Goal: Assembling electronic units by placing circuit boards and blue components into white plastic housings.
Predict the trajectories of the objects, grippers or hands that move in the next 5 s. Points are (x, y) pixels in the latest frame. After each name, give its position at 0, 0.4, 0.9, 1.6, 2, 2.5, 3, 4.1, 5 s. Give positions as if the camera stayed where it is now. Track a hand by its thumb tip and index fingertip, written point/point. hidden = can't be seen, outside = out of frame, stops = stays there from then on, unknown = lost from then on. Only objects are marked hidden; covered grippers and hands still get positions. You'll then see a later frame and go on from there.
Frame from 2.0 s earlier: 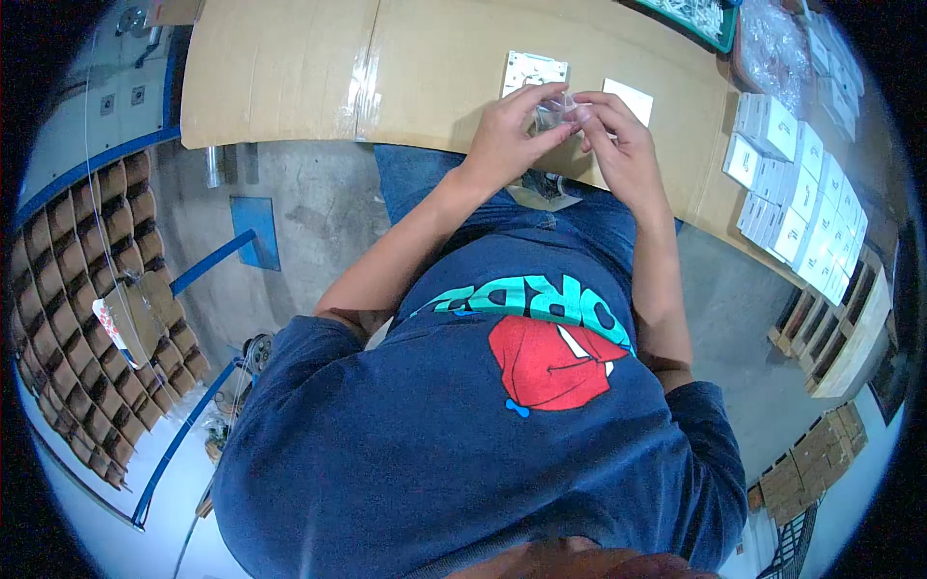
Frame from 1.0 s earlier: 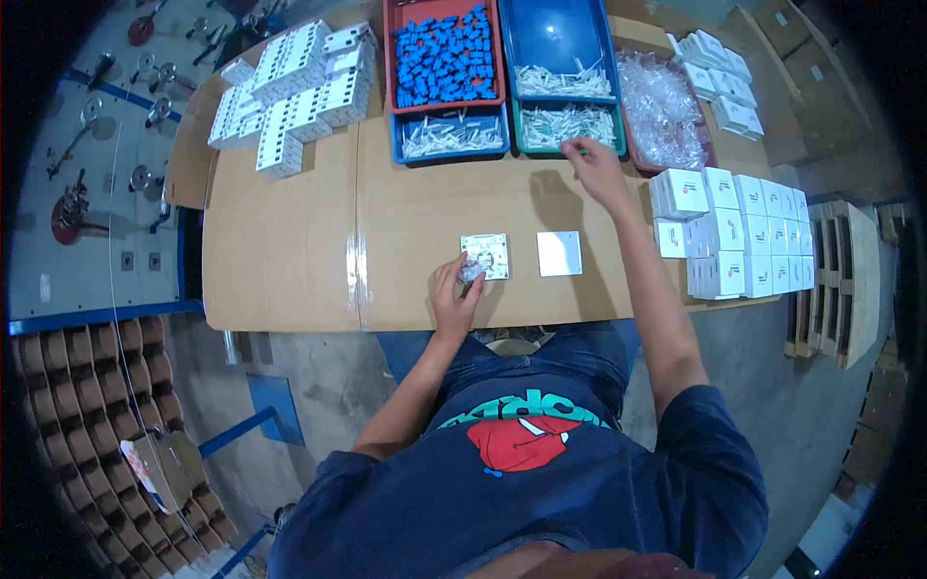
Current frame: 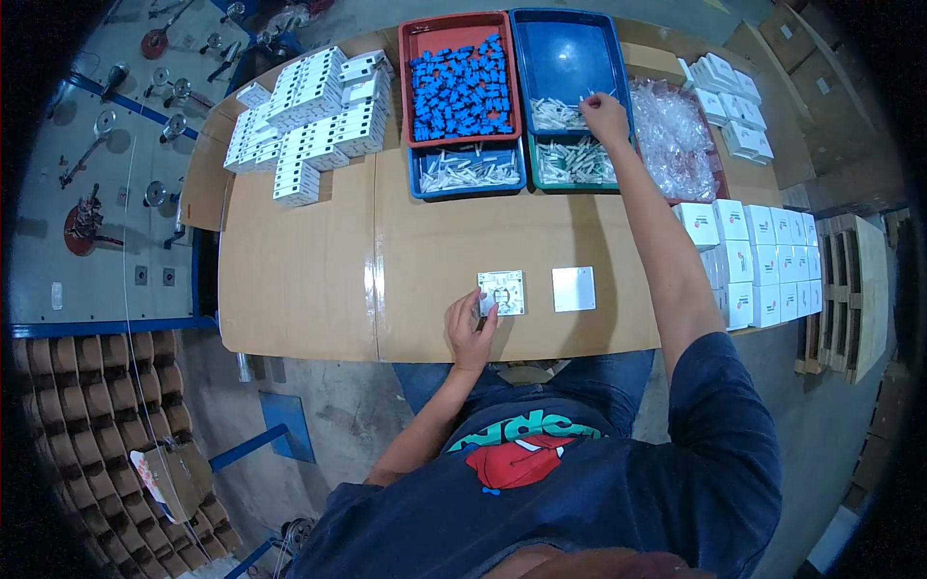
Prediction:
small white plastic stick: (587, 101) (586, 143) (547, 263) (501, 293) hidden hidden hidden hidden hidden
right hand: (580, 103)/(587, 105) (583, 142)/(585, 142) (553, 267)/(550, 261) (507, 296)/(507, 290) (502, 304)/(502, 299) (504, 306)/(503, 303) (507, 303)/(503, 298) (491, 158)/(491, 155) (490, 159)/(498, 157)

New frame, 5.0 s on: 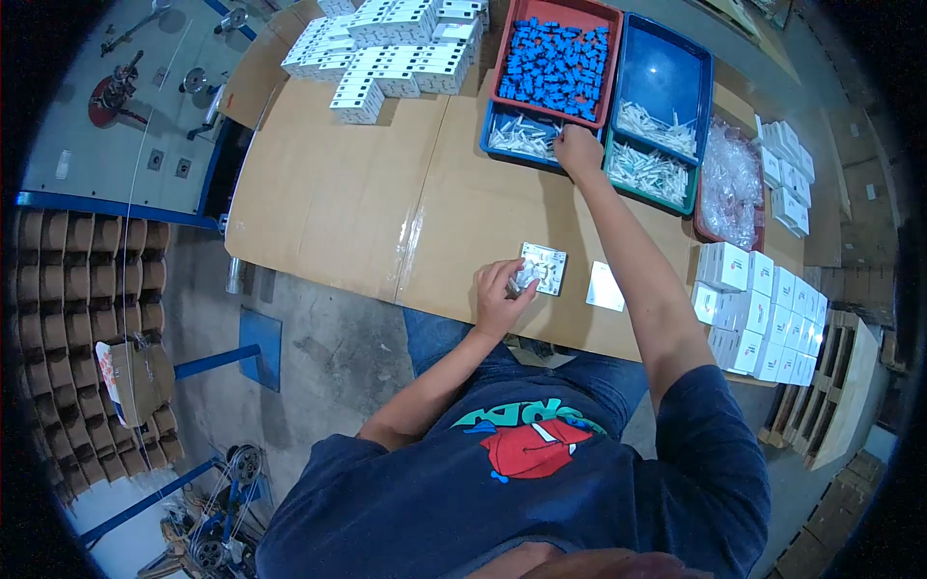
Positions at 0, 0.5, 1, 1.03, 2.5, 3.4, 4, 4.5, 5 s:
small white plastic stick: (558, 135) (564, 148) (551, 236) (550, 240) (548, 264) hidden hidden hidden hidden
right hand: (557, 138)/(564, 140) (564, 149)/(570, 151) (553, 240)/(559, 236) (553, 246)/(558, 242) (551, 267)/(554, 263) (564, 250)/(563, 246) (656, 181)/(657, 177) (644, 175)/(643, 169) (645, 178)/(645, 173)

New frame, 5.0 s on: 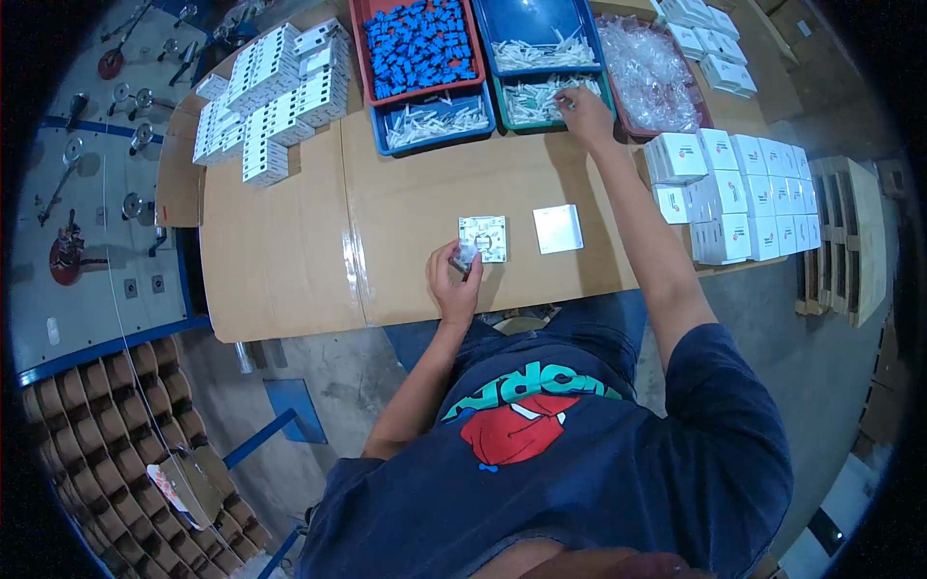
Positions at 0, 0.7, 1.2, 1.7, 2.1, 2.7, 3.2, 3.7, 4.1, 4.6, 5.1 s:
small white plastic stick: (559, 100) (489, 204) (472, 238) hidden hidden hidden hidden hidden hidden hidden hidden
small white plastic stick: hidden hidden hidden hidden hidden hidden (574, 38) (568, 56) (520, 156) (480, 230) hidden
right hand: (560, 105)/(558, 100) (492, 212)/(490, 203) (478, 237)/(479, 233) (475, 237)/(478, 240) (508, 156)/(505, 157) (567, 48)/(577, 51) (573, 36)/(578, 39) (563, 58)/(565, 58) (521, 153)/(519, 151) (486, 228)/(486, 211) (479, 244)/(479, 237)

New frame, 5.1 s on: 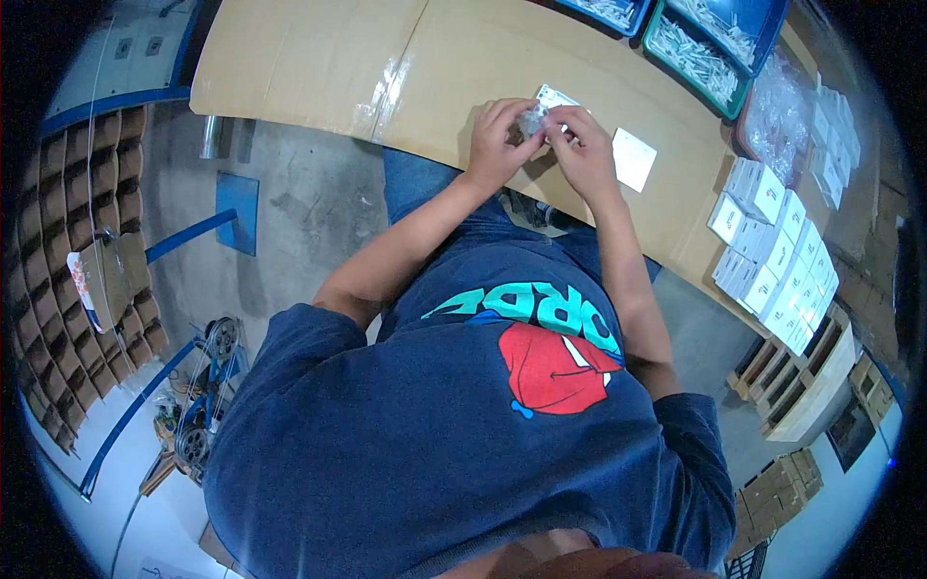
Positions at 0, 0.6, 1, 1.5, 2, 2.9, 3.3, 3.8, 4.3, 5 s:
small clear zip bag: (530, 123) (588, 105) (640, 91) (638, 85) (632, 78) (639, 74) (642, 73) (624, 66) (636, 63) (629, 72)
left hand: (543, 134)/(535, 106) (573, 117)/(578, 111) (619, 102)/(618, 88) (620, 102)/(620, 88) (618, 91)/(618, 77) (614, 87)/(620, 69) (629, 88)/(626, 58) (633, 91)/(632, 72) (622, 88)/(616, 56) (605, 69)/(613, 60)
right hand: (548, 122)/(551, 115) (622, 109)/(612, 98) (647, 97)/(646, 83) (662, 91)/(662, 68) (652, 90)/(654, 64) (662, 80)/(665, 62) (680, 74)/(671, 61) (662, 78)/(660, 65) (673, 69)/(669, 60) (651, 78)/(660, 60)

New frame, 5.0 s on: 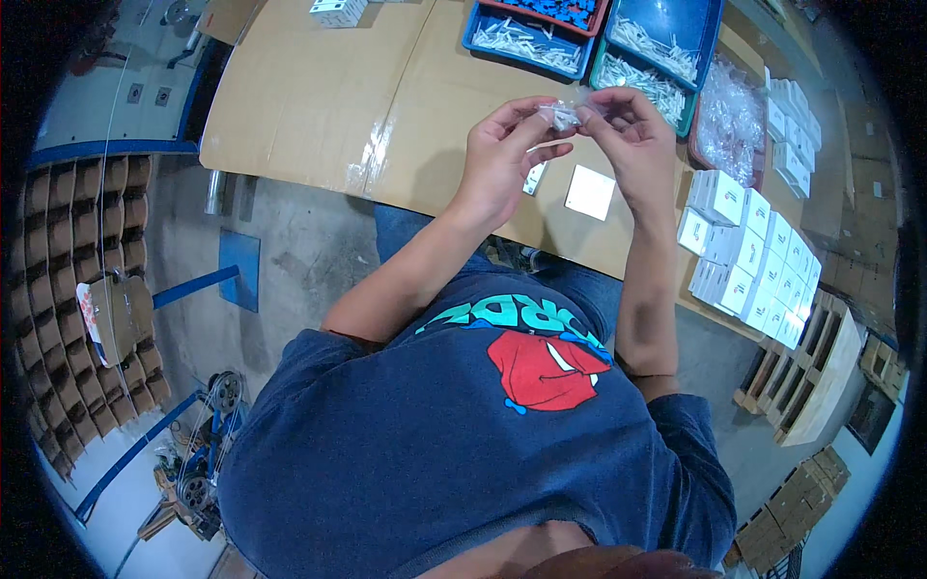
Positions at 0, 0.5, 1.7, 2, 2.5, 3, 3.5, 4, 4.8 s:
left hand: (543, 113)/(552, 104) (554, 120)/(556, 105) (544, 114)/(550, 109) (550, 119)/(553, 109) (558, 128)/(556, 102) (559, 131)/(558, 113) (554, 119)/(552, 106) (538, 106)/(541, 96) (534, 105)/(539, 96)
right hand: (583, 113)/(591, 96) (584, 112)/(593, 96) (571, 116)/(567, 104) (584, 106)/(575, 102) (588, 101)/(585, 96) (585, 110)/(579, 100) (583, 111)/(578, 103) (575, 116)/(570, 109) (573, 114)/(570, 110)

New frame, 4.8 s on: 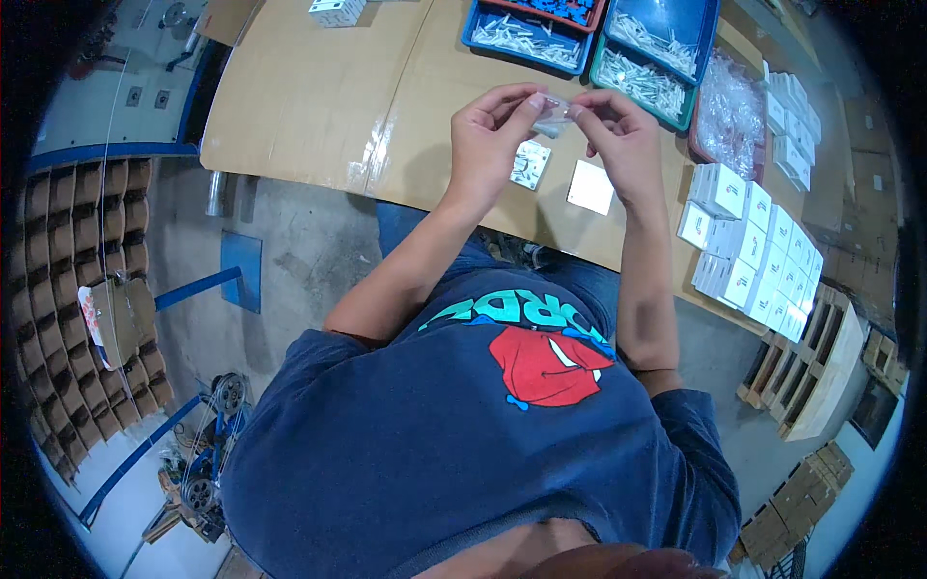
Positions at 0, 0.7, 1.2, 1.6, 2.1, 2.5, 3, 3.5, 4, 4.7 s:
left hand: (535, 100)/(540, 91) (537, 104)/(537, 98) (539, 110)/(538, 103) (542, 115)/(541, 104) (548, 117)/(545, 108) (552, 117)/(549, 108) (551, 116)/(550, 107) (537, 110)/(544, 104) (539, 106)/(547, 104) (549, 117)/(548, 115)

